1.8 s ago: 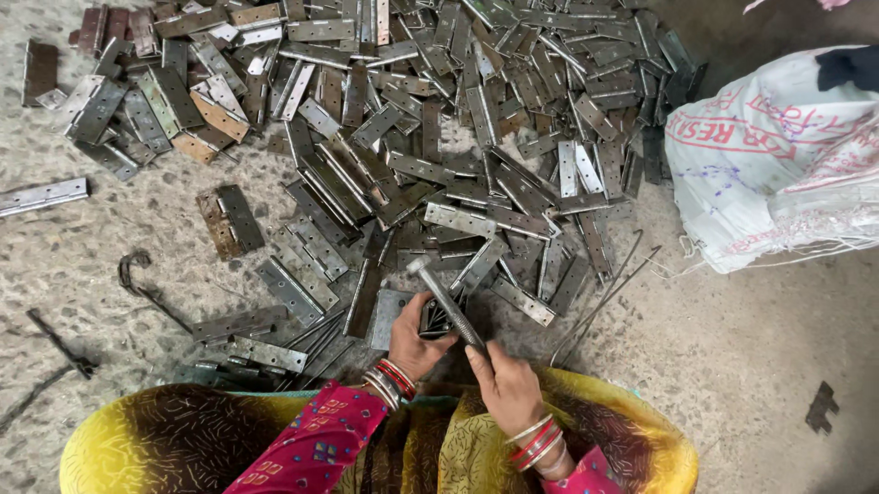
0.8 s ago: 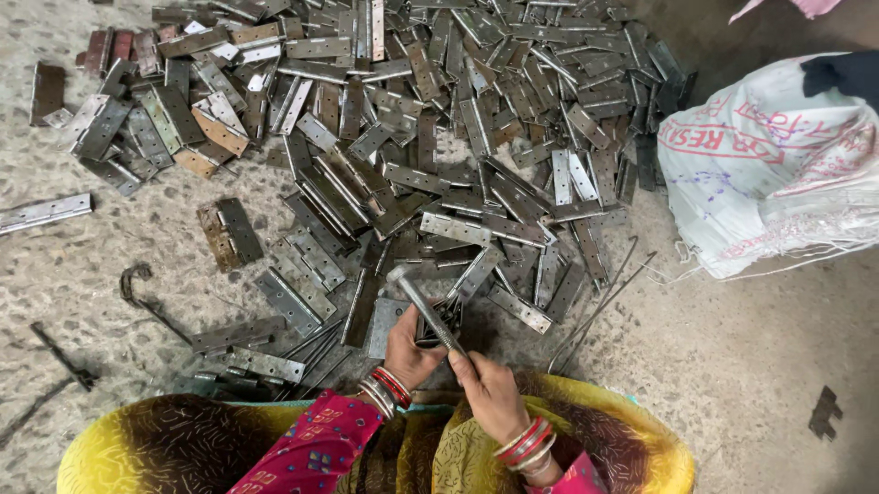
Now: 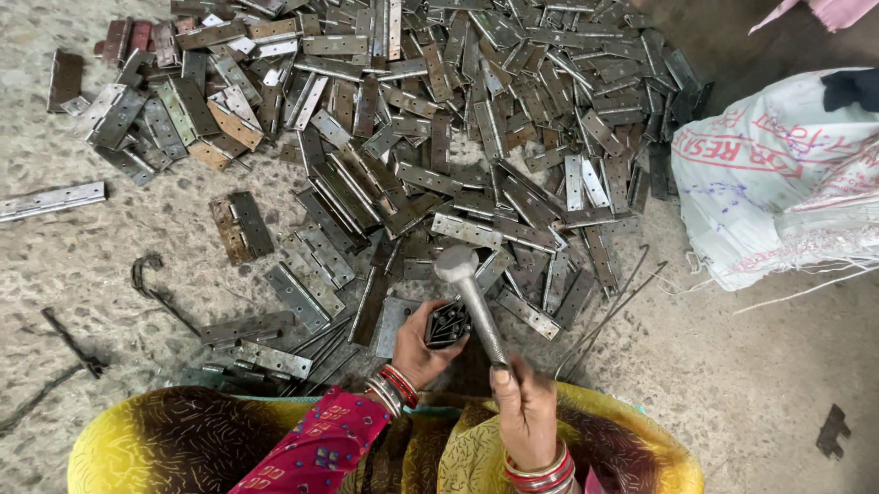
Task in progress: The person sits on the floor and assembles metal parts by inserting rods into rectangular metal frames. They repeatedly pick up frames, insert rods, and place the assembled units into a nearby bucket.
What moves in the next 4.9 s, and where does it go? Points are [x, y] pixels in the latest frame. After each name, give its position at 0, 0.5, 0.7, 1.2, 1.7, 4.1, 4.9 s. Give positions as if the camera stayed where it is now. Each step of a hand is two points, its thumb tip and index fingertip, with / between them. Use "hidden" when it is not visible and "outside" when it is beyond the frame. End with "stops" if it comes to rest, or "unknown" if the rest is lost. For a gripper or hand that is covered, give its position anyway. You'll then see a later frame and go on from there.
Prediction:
large steel bolt used as a hammer: [479, 313] [491, 286] [456, 299] [458, 296] [427, 309] hidden hidden
left hand: [462, 340]/[446, 305] [463, 337]/[448, 305] [462, 337]/[449, 306] [463, 335]/[448, 306] [459, 340]/[449, 304] [5, 202]/[36, 181] [237, 215]/[244, 203]
right hand: [494, 368]/[491, 386] [508, 347]/[501, 359] [484, 337]/[493, 356] [486, 332]/[498, 352] [464, 351]/[481, 374] [451, 335]/[470, 326] [367, 312]/[392, 294]

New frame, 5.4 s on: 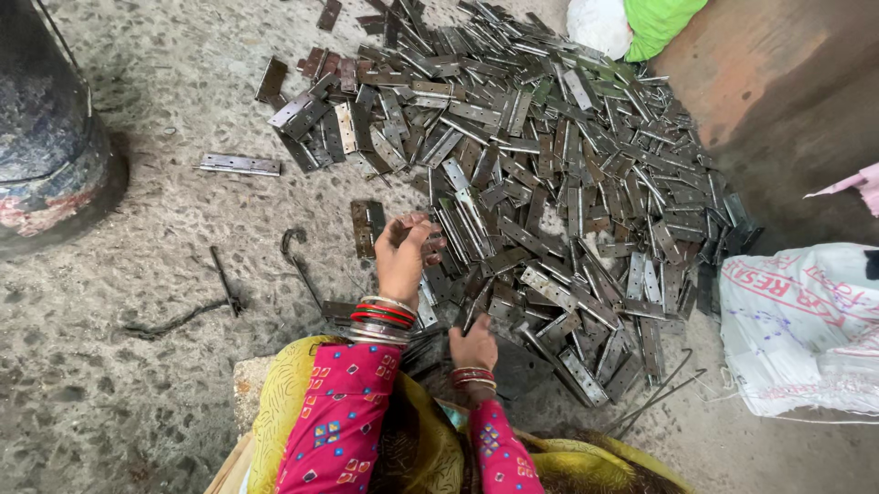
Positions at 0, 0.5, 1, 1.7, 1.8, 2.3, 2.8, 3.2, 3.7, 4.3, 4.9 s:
stack of steel hinges: [475, 303] [483, 351] [487, 349] [416, 240] [416, 235] [405, 254] [398, 245] [377, 237] [370, 234] [321, 240] [342, 236]
rusty brown hinge: [367, 228] [367, 228] [367, 228] [367, 228] [367, 228] [367, 228] [367, 228] [367, 228] [367, 228] [367, 228] [396, 179]
shiny silver hinge: [426, 299] [426, 299] [426, 299] hidden hidden hidden hidden hidden [436, 176] [309, 237] hidden
dark grey hinge: [410, 302] [410, 302] [410, 302] [410, 302] [427, 305] [428, 267] [395, 241] [372, 231] [362, 227] hidden hidden
left hand: [422, 223]/[422, 219] [427, 228]/[428, 223] [428, 225]/[429, 219] [419, 222]/[427, 211] [416, 222]/[423, 209] [400, 222]/[392, 220] [397, 220]/[391, 211] [375, 217]/[361, 198] [354, 198]/[355, 198] [318, 214]/[301, 209] [344, 209]/[339, 208]
right hand: [456, 327]/[484, 322] [484, 366]/[511, 360] [506, 354]/[510, 356] [436, 289]/[446, 291] [422, 306]/[438, 301] [442, 271]/[447, 270] [443, 271]/[448, 269] [429, 287]/[442, 276] [464, 190]/[465, 190] [387, 245]/[395, 240] [414, 182]/[413, 184]

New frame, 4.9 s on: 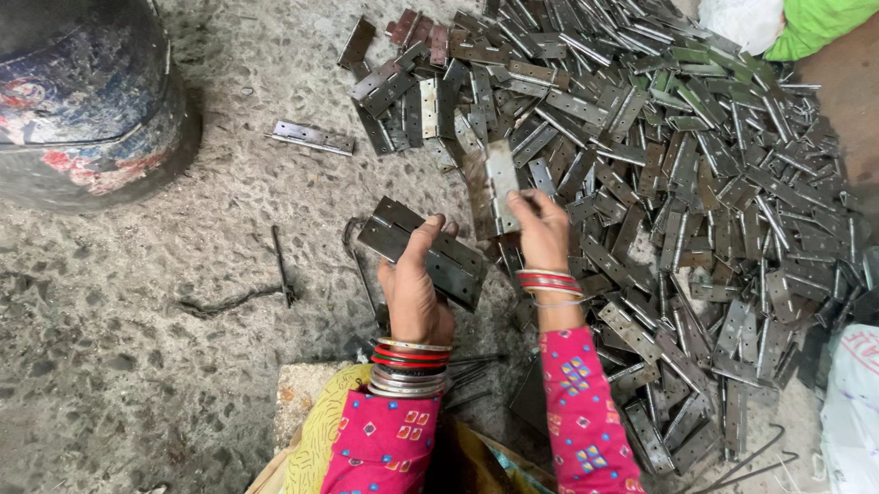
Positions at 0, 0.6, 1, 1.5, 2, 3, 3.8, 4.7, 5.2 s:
large steel bolt used as a hammer: hidden hidden hidden hidden hidden hidden hidden [588, 389] [605, 381]
stack of steel hinges: [422, 252] [455, 270] [462, 272] [469, 272] [476, 271] [478, 273] [504, 300] [594, 411] [588, 407]
rusty brown hinge: [492, 189] [440, 282] [447, 281] [463, 290] hidden hidden hidden hidden hidden
left hand: [432, 224]/[424, 217] [463, 244]/[453, 228] [476, 248]/[464, 238] [484, 251]/[479, 242] [484, 249]/[457, 243] [495, 254]/[492, 246] [526, 281]/[514, 271] [602, 431]/[608, 396] [599, 426]/[602, 390]
right hand: [509, 193]/[506, 195] [507, 282]/[531, 269] [518, 280]/[526, 279] [600, 382]/[613, 373] [560, 399]/[573, 394] [515, 303]/[520, 287] [533, 364]/[548, 329] [618, 434]/[624, 421] [628, 417]/[643, 412]

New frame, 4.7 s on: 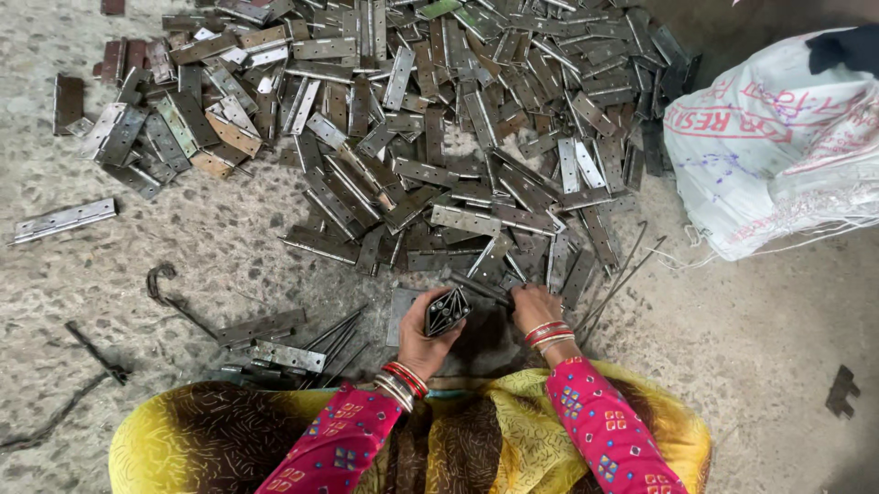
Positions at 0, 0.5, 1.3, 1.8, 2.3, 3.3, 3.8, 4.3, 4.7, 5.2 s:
large steel bolt used as a hammer: [481, 288] [466, 277] [453, 296] [429, 317] [456, 282] [456, 341] stops
stack of steel hinges: [445, 312] [441, 310] [435, 310] [437, 309] [437, 310] [395, 305] [71, 296] hidden hidden hidden
left hand: [461, 323]/[449, 292] [458, 321]/[446, 289] [455, 322]/[442, 289] [458, 328]/[442, 293] [455, 324]/[446, 295] [401, 287]/[393, 283] outside [48, 185]/[75, 162] [409, 281]/[414, 276] [439, 295]/[439, 287]
right hand: [518, 310]/[518, 296] [492, 296]/[506, 283] [493, 325]/[489, 329] [474, 335]/[481, 340] [492, 305]/[504, 323] [474, 331]/[492, 307] [439, 312]/[464, 286] unknown

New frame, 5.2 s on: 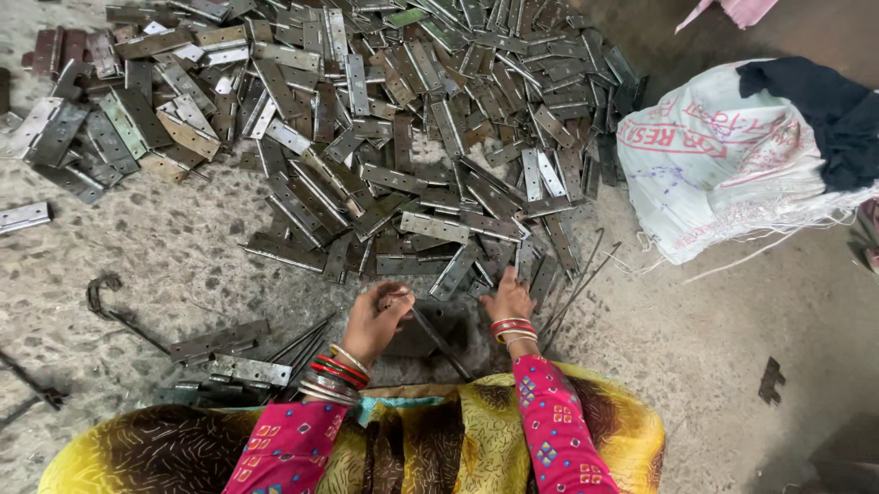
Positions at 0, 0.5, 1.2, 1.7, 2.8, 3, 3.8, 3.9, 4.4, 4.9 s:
stack of steel hinges: [523, 261] [489, 256] [416, 293] [410, 292] [391, 295] [390, 295] [395, 297] [396, 295] [388, 290] [381, 294]
left hand: [408, 298]/[407, 291] [409, 296]/[406, 288] [402, 288]/[399, 285] [408, 286]/[410, 287] [393, 285]/[403, 281] [396, 288]/[402, 286] [395, 286]/[391, 280] [396, 280]/[396, 274] [400, 286]/[401, 283] [398, 284]/[397, 282]
right hand: [481, 298]/[509, 271] [492, 271]/[506, 262] [433, 304]/[437, 302] [446, 283]/[437, 296] [477, 259]/[487, 257] [455, 300]/[472, 285] [442, 289]/[437, 290] [442, 286]/[435, 288] [422, 235]/[439, 211] [449, 252]/[456, 248]

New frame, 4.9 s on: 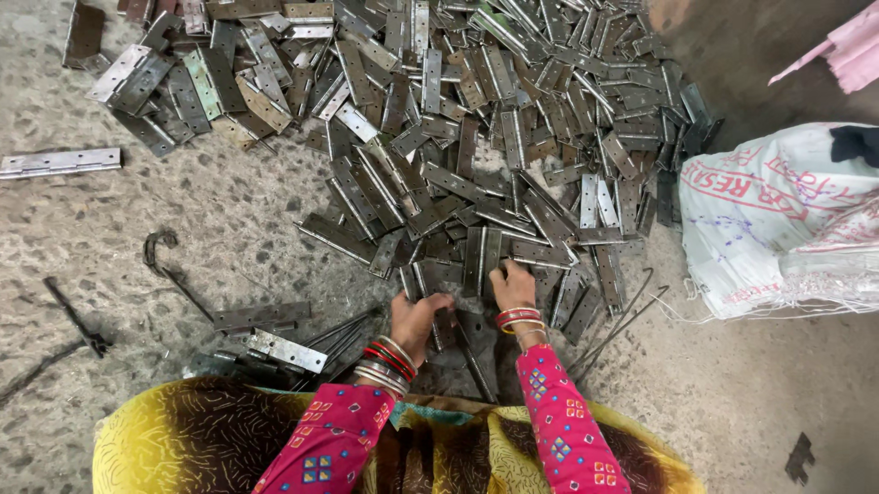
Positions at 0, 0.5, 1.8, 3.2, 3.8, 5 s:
stack of steel hinges: [429, 302] [424, 298] [442, 314] stops
left hand: [448, 295]/[446, 292] [441, 291]/[437, 288] [459, 295]/[460, 298] [456, 293]/[444, 286] [455, 291]/[440, 279] [436, 277]/[422, 278]
right hand: [494, 267]/[501, 265] [450, 324]/[453, 313] [522, 275]/[534, 277] [465, 333]/[478, 322] [480, 317]/[472, 332] [515, 301]/[475, 313]

